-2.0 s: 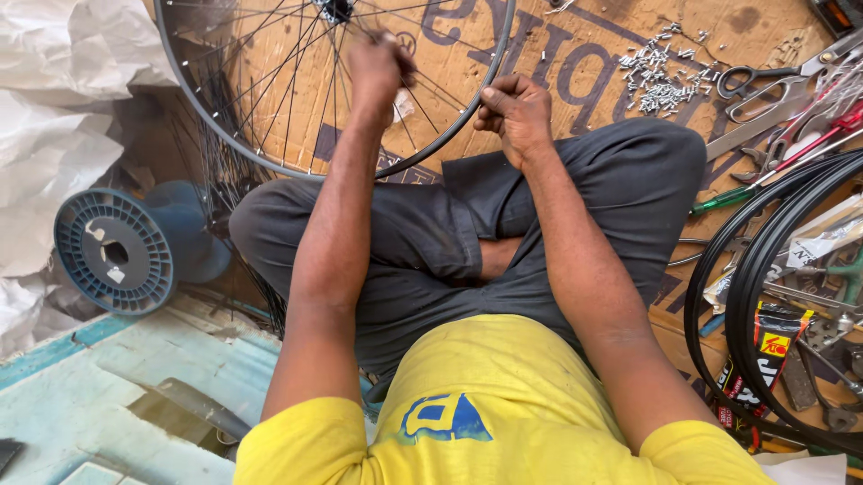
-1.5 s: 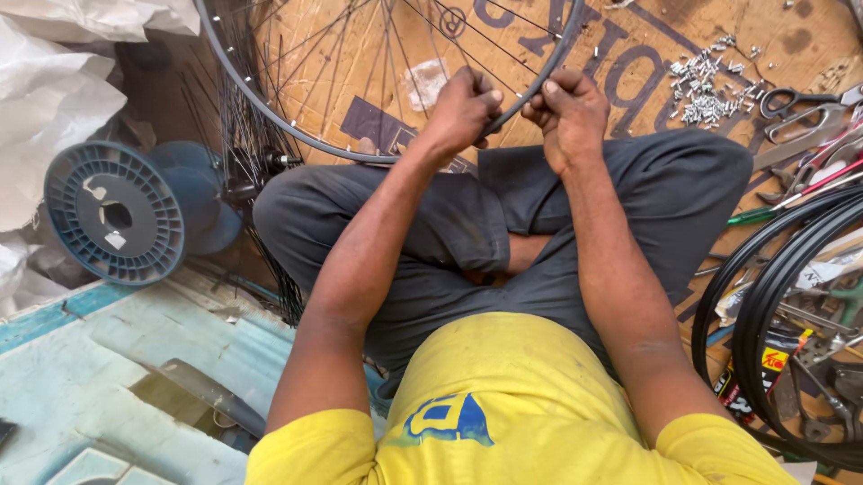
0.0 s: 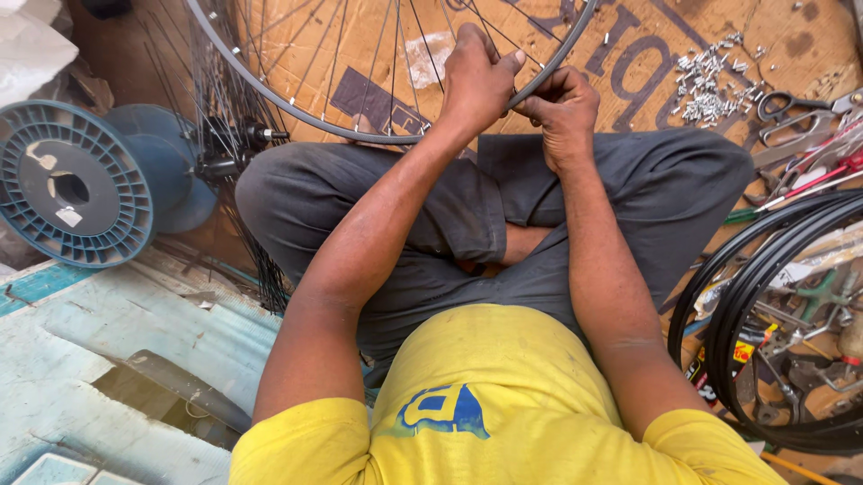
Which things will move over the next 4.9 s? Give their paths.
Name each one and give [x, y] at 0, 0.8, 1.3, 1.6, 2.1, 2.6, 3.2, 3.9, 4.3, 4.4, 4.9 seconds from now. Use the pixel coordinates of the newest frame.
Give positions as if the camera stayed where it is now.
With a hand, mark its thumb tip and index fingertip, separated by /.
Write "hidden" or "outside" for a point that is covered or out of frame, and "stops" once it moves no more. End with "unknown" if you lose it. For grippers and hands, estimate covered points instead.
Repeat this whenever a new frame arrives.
black spoked bicycle wheel: [391, 30] [383, 26] [377, 19] [389, 14] [394, 23] [401, 17] [397, 21] [397, 28] [395, 32] [396, 35] [396, 26]
left hand: [519, 56]/[492, 53] [513, 80]/[497, 87] [514, 82]/[504, 91] [518, 94]/[505, 104] [524, 91]/[508, 99] [520, 101]/[497, 108] [502, 75]/[500, 70] [518, 83]/[506, 79] [540, 62]/[527, 53] [537, 66]/[528, 54] [539, 65]/[527, 74]
right hand: [517, 97]/[538, 91] [517, 105]/[521, 101] [541, 88]/[544, 82] [594, 78]/[596, 64] [588, 72]/[593, 66] [589, 69]/[590, 68] [557, 79]/[558, 79] [539, 89]/[543, 91] [559, 91]/[557, 85] [560, 91]/[561, 86] [539, 98]/[548, 94]

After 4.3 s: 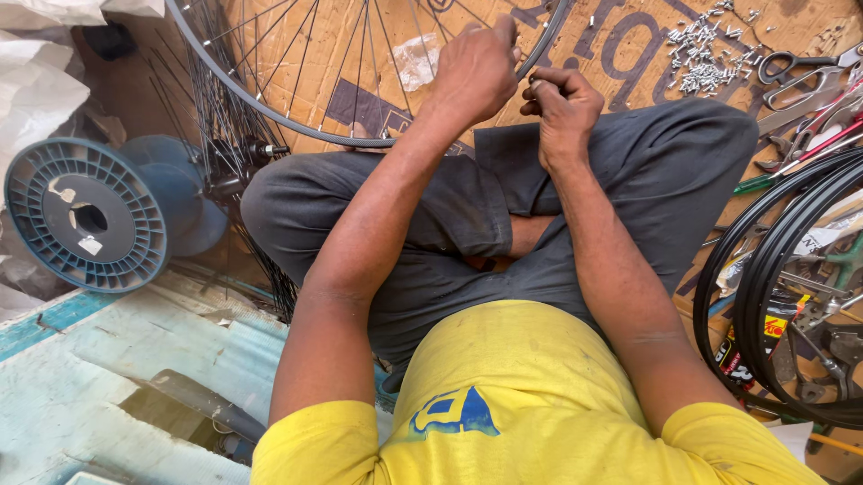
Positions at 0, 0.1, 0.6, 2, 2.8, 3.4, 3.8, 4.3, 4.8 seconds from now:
black spoked bicycle wheel: [367, 30] [368, 32] [368, 23] [375, 21] [364, 23] [369, 20] [365, 15] [360, 10] [360, 10]
left hand: [517, 51]/[503, 42] [515, 55]/[505, 42] [517, 53]/[507, 63] [514, 65]/[509, 74] [501, 80]/[497, 76] [505, 76]/[502, 76] stops
right hand: [539, 79]/[537, 73] [540, 79]/[541, 73] [521, 87]/[529, 82] [520, 81]/[531, 79] [511, 97]/[516, 93] stops

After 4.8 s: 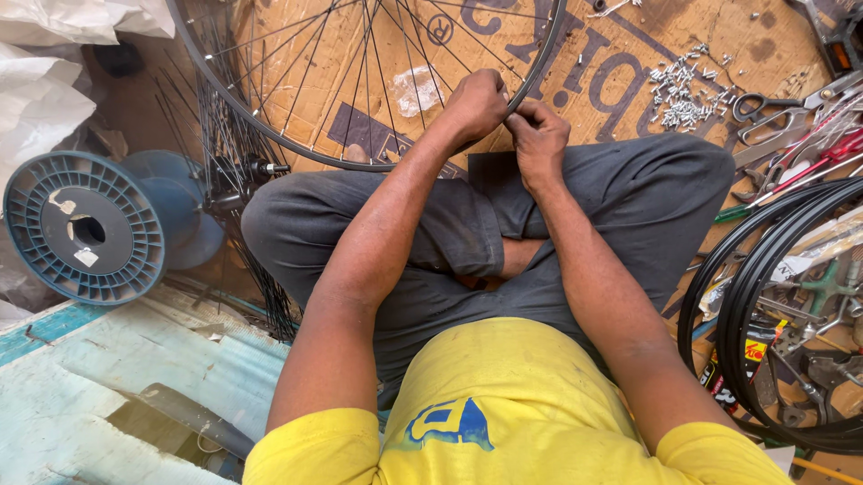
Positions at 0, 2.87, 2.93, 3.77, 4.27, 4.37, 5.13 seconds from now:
black spoked bicycle wheel: [367, 34] outside outside outside [381, 1] [391, 8] outside
left hand: [505, 92]/[498, 93] [495, 113]/[487, 114] [497, 114]/[489, 115] [488, 119]/[477, 120] [480, 99]/[467, 104] [479, 103]/[469, 106] [463, 48]/[462, 31]

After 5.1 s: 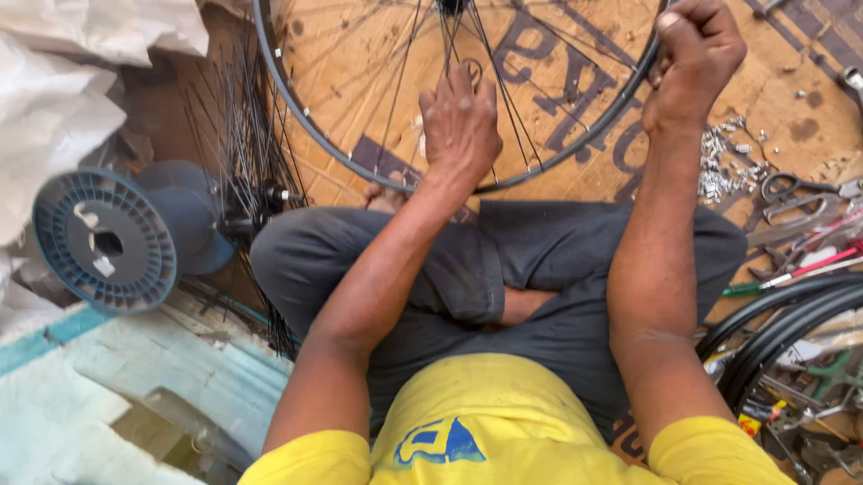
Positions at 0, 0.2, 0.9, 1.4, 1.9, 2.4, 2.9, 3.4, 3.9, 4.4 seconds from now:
black spoked bicycle wheel: [456, 24] [457, 17] [442, 31] [436, 40] [428, 45] [439, 45] [454, 46] [462, 68] [464, 68] [455, 62]
left hand: [473, 116]/[474, 99] [483, 99]/[469, 86] [489, 97]/[472, 96] [479, 76]/[480, 90] [484, 95]/[461, 84] [465, 86]/[464, 105] [454, 84]/[457, 95] [463, 80]/[464, 94] [466, 94]/[459, 87] [459, 87]/[448, 78]
right hand: [664, 23]/[670, 24] [638, 48]/[635, 38] [567, 32]/[580, 38] [518, 116]/[528, 107] [518, 106]/[520, 103] [525, 73]/[536, 78] [494, 96]/[518, 118] [470, 128]/[475, 138] [472, 67]/[467, 71] [602, 101]/[614, 91]

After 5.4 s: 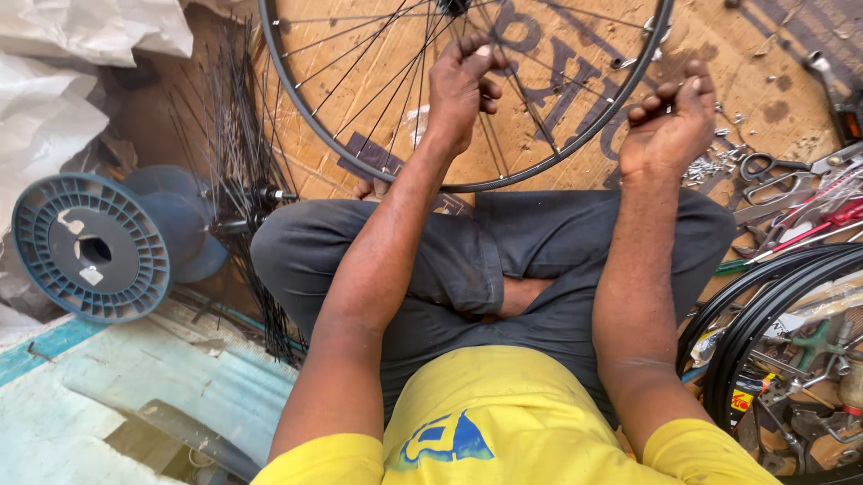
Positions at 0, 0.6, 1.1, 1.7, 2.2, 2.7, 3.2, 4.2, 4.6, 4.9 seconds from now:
black spoked bicycle wheel: [458, 22] [449, 25] [449, 35] [450, 33] [451, 29] [450, 38] [451, 65] [461, 43] stops
left hand: [484, 55]/[483, 45] [496, 55]/[497, 71] [466, 46]/[478, 42] [487, 52]/[488, 54] [490, 144]/[478, 129] [495, 170]/[487, 165] [530, 146]/[518, 130] [531, 165]/[522, 152] [534, 163]/[520, 151] [546, 165]/[539, 157]
right hand: [694, 80]/[692, 65] [661, 84]/[667, 71] [599, 132]/[603, 129] [568, 131]/[573, 132] [620, 102]/[624, 99] [626, 109]/[628, 108] [534, 174]/[541, 170] [535, 191]/[541, 189] [537, 191]/[545, 190] [544, 184]/[551, 180]

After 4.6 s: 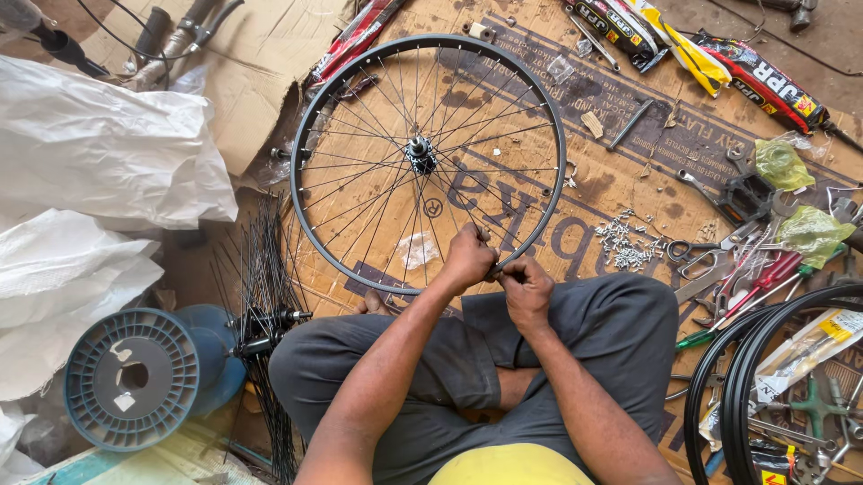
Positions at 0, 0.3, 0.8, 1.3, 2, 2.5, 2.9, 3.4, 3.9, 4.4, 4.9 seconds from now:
black spoked bicycle wheel: [425, 162] [426, 159] [425, 158] [432, 151] [434, 145] [432, 148] [434, 147] [442, 139] [442, 136] [443, 139] [431, 149]
left hand: [496, 248]/[483, 239] [506, 249]/[500, 243] [509, 249]/[499, 253] [508, 245]/[497, 253] [511, 243]/[501, 250] [509, 246]/[499, 251] [508, 242]/[497, 254] [506, 237]/[493, 252] [500, 246]/[495, 256] [506, 242]/[494, 249] [489, 244]/[479, 231]
right hand: [502, 271]/[508, 270] [507, 265]/[512, 261] [504, 268]/[507, 266] [506, 266]/[509, 264] [512, 260]/[516, 258] [509, 261]/[512, 259] [539, 250]/[538, 245] [570, 225]/[570, 221] [564, 223]/[564, 221] [562, 222]/[563, 219] [537, 234]/[539, 231]

